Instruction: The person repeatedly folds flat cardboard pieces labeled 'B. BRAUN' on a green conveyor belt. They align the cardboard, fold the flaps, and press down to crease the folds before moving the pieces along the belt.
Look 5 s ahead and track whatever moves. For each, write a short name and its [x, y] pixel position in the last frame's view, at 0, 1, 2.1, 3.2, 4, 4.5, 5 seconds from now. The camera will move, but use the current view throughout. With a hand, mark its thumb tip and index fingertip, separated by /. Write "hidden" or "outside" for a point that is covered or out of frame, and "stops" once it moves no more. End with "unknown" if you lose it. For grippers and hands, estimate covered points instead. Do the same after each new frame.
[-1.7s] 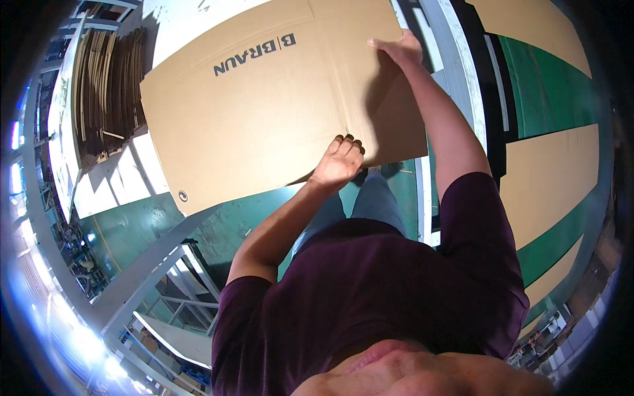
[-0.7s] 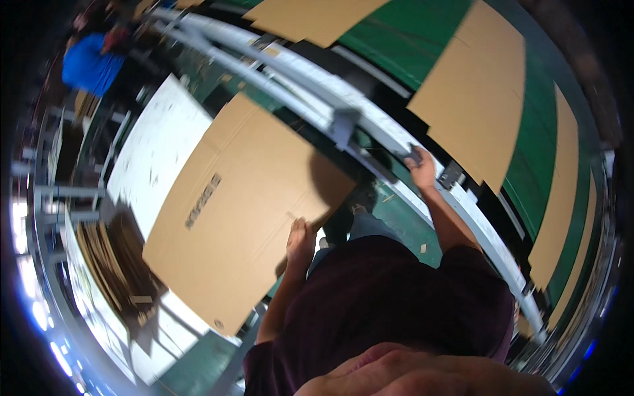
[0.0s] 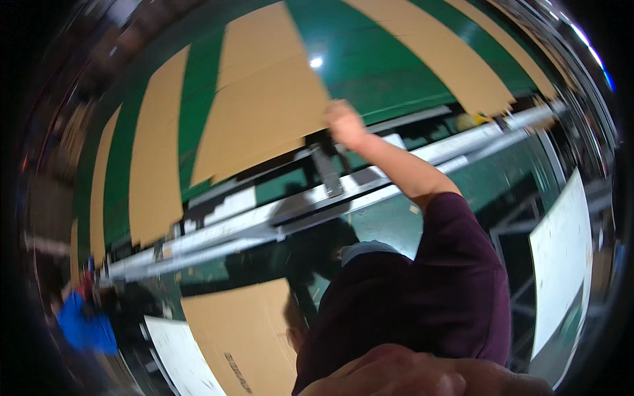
B. Braun cardboard sheet: [243, 337] [265, 359] hidden hidden hidden hidden hidden
B. Braun cardboard sheet: [260, 99] [258, 157] [269, 353] stops
left hand: [301, 323]/[289, 320] [307, 329]/[300, 329] [342, 332]/[336, 329] [312, 326]/[307, 325] [316, 323]/[296, 334] [314, 321]/[297, 332] [316, 324]/[293, 327]
right hand: [332, 128]/[331, 124] [322, 146]/[316, 150] [316, 346]/[317, 347] [276, 326]/[259, 324] [307, 320]/[300, 326] [313, 320]/[300, 328] [307, 321]/[284, 321]

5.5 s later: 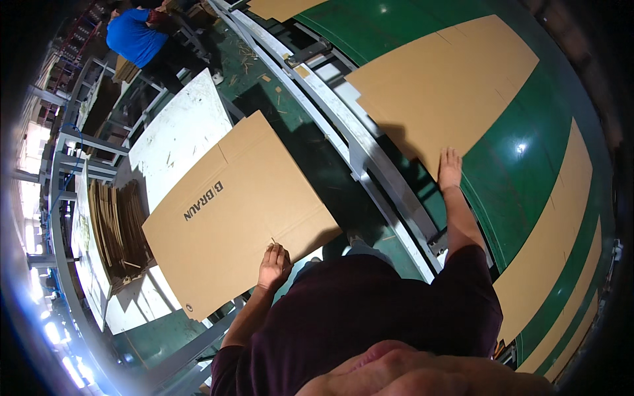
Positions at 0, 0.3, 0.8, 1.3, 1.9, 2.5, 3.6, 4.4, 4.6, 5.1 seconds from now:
B. Braun cardboard sheet: [451, 89] [378, 59] [361, 101] [326, 82] [199, 265] [224, 238] [224, 239] [224, 239] [229, 239] [236, 224]
left hand: [289, 263]/[285, 249] [291, 266]/[282, 248] [295, 266]/[286, 248] [299, 263]/[288, 245] [300, 256]/[297, 245] [293, 261]/[287, 248] [298, 264]/[290, 249] [300, 269]/[293, 252] [295, 276]/[288, 258] [291, 273]/[284, 260]
right hand: [443, 162]/[444, 149] [406, 124]/[401, 104] [415, 131]/[427, 136] [393, 102]/[393, 99] [284, 257]/[278, 252] [372, 155]/[379, 140] [285, 165]/[287, 155] [283, 140]/[295, 144] [293, 155]/[305, 154] [401, 190]/[407, 179]

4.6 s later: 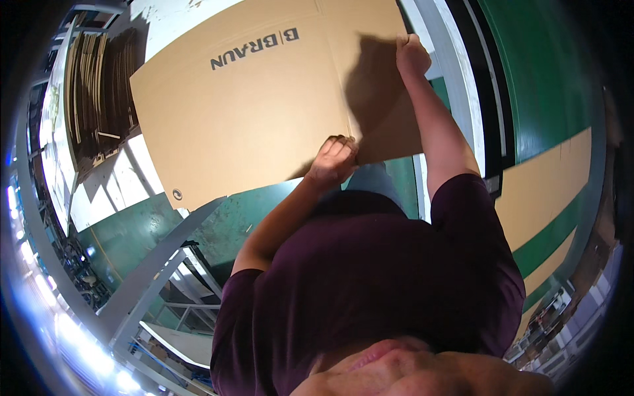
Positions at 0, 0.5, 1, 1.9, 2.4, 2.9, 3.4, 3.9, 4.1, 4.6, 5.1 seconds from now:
B. Braun cardboard sheet: [277, 99] [288, 83] [285, 82] [285, 82] [285, 82] [285, 82] hidden hidden hidden hidden hidden
B. Braun cardboard sheet: [545, 186] [545, 186] [558, 109] [528, 34] [501, 0] [327, 78] [302, 95] [304, 96] [300, 97] [290, 90] [294, 96]
left hand: [353, 169]/[359, 146] [342, 163]/[343, 145] [338, 164]/[344, 148] [340, 163]/[343, 145] [345, 165]/[348, 148] [361, 163]/[357, 146] [321, 201]/[321, 194] [364, 159]/[367, 147] [365, 159]/[369, 148] [364, 159]/[363, 139] [146, 138]/[148, 149]
right hand: [397, 36]/[406, 42] [478, 128]/[487, 123] [500, 145]/[503, 132] [509, 81]/[514, 85] [467, 25]/[465, 17] [395, 126]/[384, 119] [368, 169]/[357, 163] [484, 90]/[486, 79] [394, 108]/[401, 83] [379, 90]/[387, 72] [405, 43]/[409, 35]

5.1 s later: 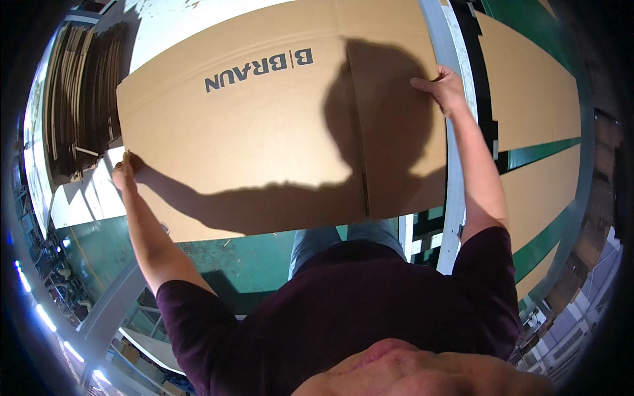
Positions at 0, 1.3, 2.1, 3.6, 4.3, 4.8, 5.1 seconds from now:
B. Braun cardboard sheet: [282, 124] [308, 114] [308, 119] [293, 121] [293, 121] hidden hidden
B. Braun cardboard sheet: [530, 94] [549, 71] [580, 99] [509, 54] [403, 148] [297, 134] [289, 138]
left hand: [124, 153]/[126, 163] [352, 212]/[353, 190] [348, 209]/[343, 201] [354, 206]/[356, 184] [372, 207]/[367, 187] [356, 210]/[359, 200] [332, 243]/[340, 237]
right hand: [412, 81]/[417, 71] [478, 94]/[493, 84] [568, 169]/[571, 159] [546, 103]/[547, 103] [380, 228]/[363, 215] [357, 209]/[351, 198] [406, 198]/[401, 188]

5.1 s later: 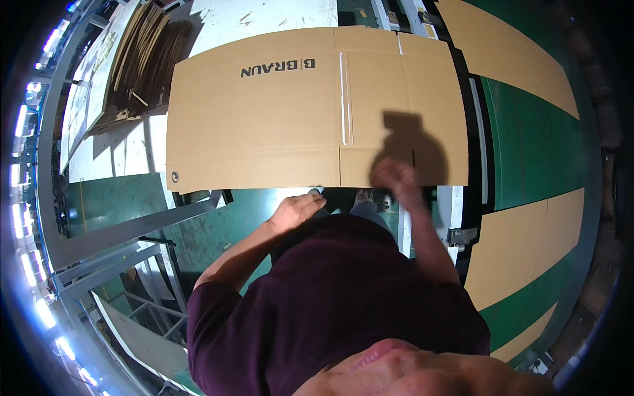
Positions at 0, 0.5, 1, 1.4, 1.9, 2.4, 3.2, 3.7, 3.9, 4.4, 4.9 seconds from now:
B. Braun cardboard sheet: [295, 111] [295, 112] [294, 110] [295, 121] [295, 130] [295, 133] [293, 114] [296, 109] [303, 109] [256, 117] [256, 117]
B. Braun cardboard sheet: [525, 335] [525, 335] [525, 335] [525, 335] [525, 335] [525, 335] [525, 335] [525, 335] [525, 335] [557, 113] [525, 90]
left hand: [316, 208]/[322, 201] [338, 185]/[341, 173] [344, 186]/[343, 164] [178, 119]/[170, 125] [154, 114]/[157, 122] [153, 115]/[152, 135] [314, 164]/[314, 137] [342, 190]/[346, 170] [338, 188]/[344, 169] [336, 180]/[340, 171] [335, 186]/[343, 170]
right hand: [382, 171]/[380, 168] [425, 140]/[426, 131] [356, 146]/[363, 133] [387, 94]/[403, 85] [390, 96]/[398, 89] [385, 95]/[398, 89] [381, 89]/[404, 86] [397, 107]/[409, 104] [432, 141]/[438, 135] [491, 141]/[493, 134] [591, 125]/[597, 134]

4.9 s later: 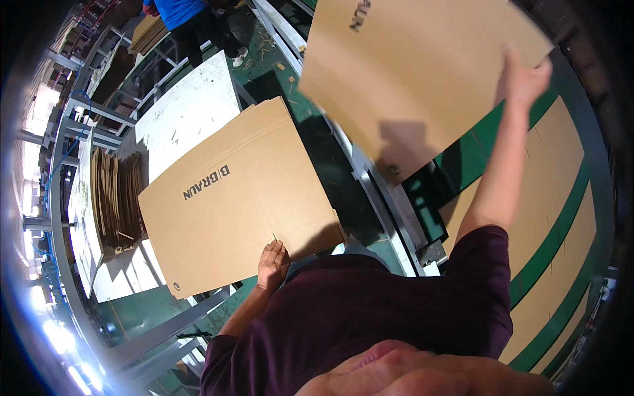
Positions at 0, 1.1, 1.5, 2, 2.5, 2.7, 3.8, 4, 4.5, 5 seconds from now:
B. Braun cardboard sheet: [416, 69] [246, 168] [228, 235] [223, 232] [225, 224] [230, 218] [241, 201] stops
B. Braun cardboard sheet: hidden [545, 330] [545, 330] [545, 330] [545, 330] [545, 330] [408, 44] [378, 37] [383, 90] [404, 85]
left hand: [286, 261]/[284, 247] [293, 254]/[289, 242] [296, 256]/[294, 243] [289, 273]/[286, 262] [294, 258]/[293, 252] [297, 260]/[295, 255] [289, 267]/[287, 255] [291, 267]/[287, 254] [289, 262]/[286, 249] [294, 265]/[287, 247]
right hand: [511, 45]/[527, 48] [298, 198]/[295, 194] [285, 254]/[280, 249] [370, 187]/[379, 171] [306, 207]/[306, 191] [280, 227]/[283, 216] [387, 95]/[385, 86] [378, 80]/[374, 71] [454, 107]/[472, 113] [463, 99]/[461, 98]

